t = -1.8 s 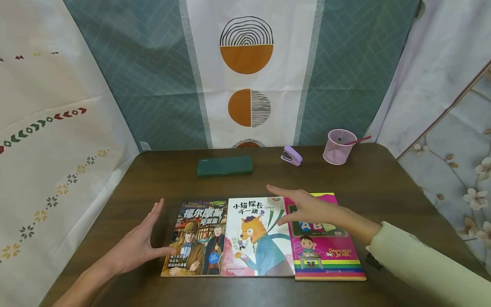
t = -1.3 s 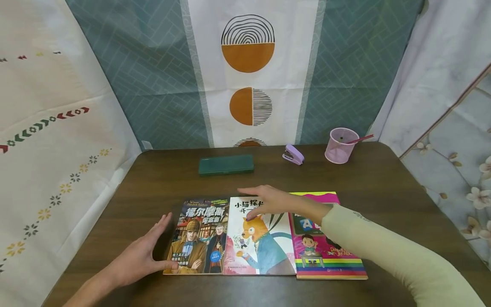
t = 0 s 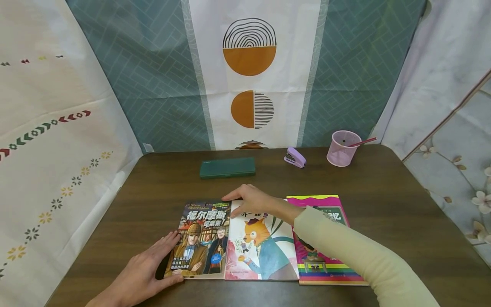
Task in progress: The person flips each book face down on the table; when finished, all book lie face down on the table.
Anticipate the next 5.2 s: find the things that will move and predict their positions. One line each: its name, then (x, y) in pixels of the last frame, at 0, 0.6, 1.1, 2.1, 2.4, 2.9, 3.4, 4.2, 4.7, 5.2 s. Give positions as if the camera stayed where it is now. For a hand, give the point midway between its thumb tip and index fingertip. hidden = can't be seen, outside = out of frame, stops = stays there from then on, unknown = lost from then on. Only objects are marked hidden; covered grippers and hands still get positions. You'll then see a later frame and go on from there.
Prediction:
dark detective book with black back cover: (200, 238) (198, 233) (197, 233) (196, 226) (194, 221) (193, 218) (188, 211) (185, 199) stops
left hand: (180, 255) (175, 251) (175, 251) (169, 239) (164, 234) (162, 233) (152, 225) (143, 222) (139, 220) (139, 217)
right hand: (223, 208) (223, 208) (223, 208) (223, 209) (222, 208) (221, 203) (219, 193) (220, 182) stops

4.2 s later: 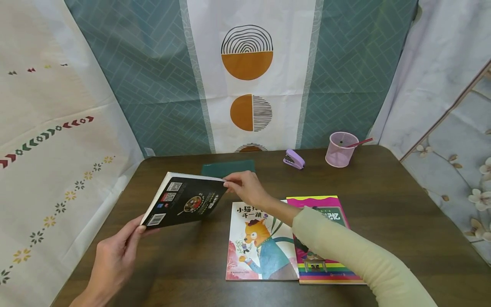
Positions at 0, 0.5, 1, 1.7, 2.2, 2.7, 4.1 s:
dark detective book with black back cover: (186, 200) (186, 200) (188, 201) (193, 204) (196, 209) (198, 216) (201, 224)
left hand: (145, 223) (141, 222) (141, 218) (152, 225) (160, 232) (166, 246) (164, 227)
right hand: (220, 184) (222, 183) (223, 182) (224, 180) (221, 179) (220, 184) (217, 196)

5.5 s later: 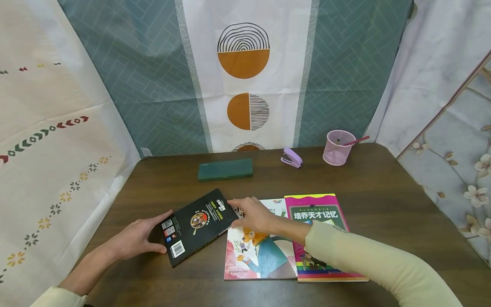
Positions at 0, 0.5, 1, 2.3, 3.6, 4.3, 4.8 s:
left hand: (169, 231) (165, 235) (161, 246) (167, 266) (209, 225) (232, 252) (233, 258)
right hand: (226, 214) (225, 206) (221, 202) (216, 200) (261, 202) (277, 206) (280, 208)

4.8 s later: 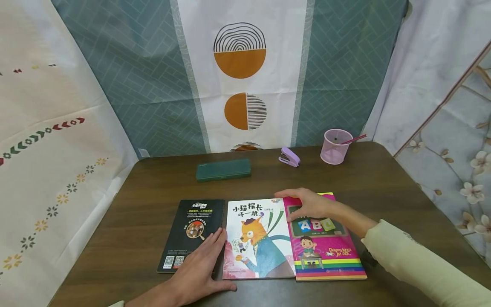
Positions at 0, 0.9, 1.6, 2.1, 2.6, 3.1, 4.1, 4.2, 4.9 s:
white book with orange cartoon cat: (258, 236) (257, 234) (257, 234) (256, 233) (252, 224) (250, 220) (241, 199) (240, 195) (240, 193)
left hand: (231, 258) (231, 251) (232, 257) (230, 255) (222, 239) (217, 234) (205, 223) stops
right hand: (278, 207) (277, 208) (277, 208) (277, 208) (276, 208) (275, 203) (276, 183) (277, 180) (280, 171)

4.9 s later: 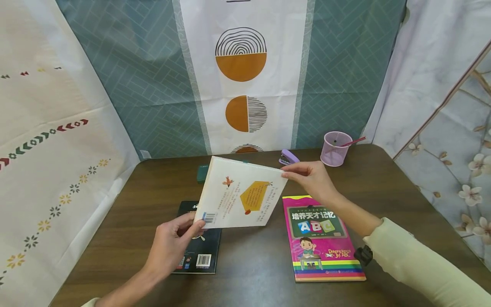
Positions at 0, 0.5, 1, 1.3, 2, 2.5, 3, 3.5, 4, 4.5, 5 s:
white book with orange cartoon cat: (240, 194) (245, 203) (247, 207) (245, 210) (250, 218) (251, 223) stops
left hand: (203, 223) (210, 230) (214, 240) (215, 246) (223, 259) (225, 266) (220, 259) (210, 223) (210, 217) (216, 222) (212, 224)
right hand: (281, 173) (276, 172) (271, 172) (266, 172) (262, 180) (258, 186) (257, 184) (261, 198) (272, 216) (278, 219) (277, 216)

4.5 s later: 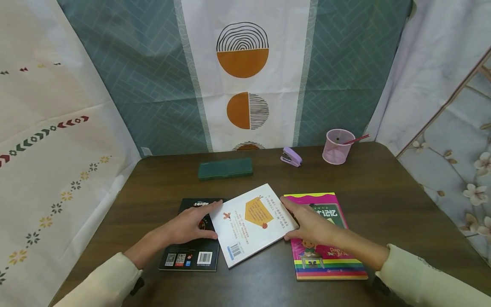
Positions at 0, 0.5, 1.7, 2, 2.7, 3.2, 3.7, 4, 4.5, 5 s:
left hand: (217, 220) (213, 222) (216, 253) (220, 258) (225, 263) (224, 259) (236, 227) (261, 230) (291, 252) (300, 262)
right hand: (280, 217) (279, 215) (274, 202) (275, 200) (275, 201) (277, 199) (297, 199) (311, 199) (326, 200) (327, 202)

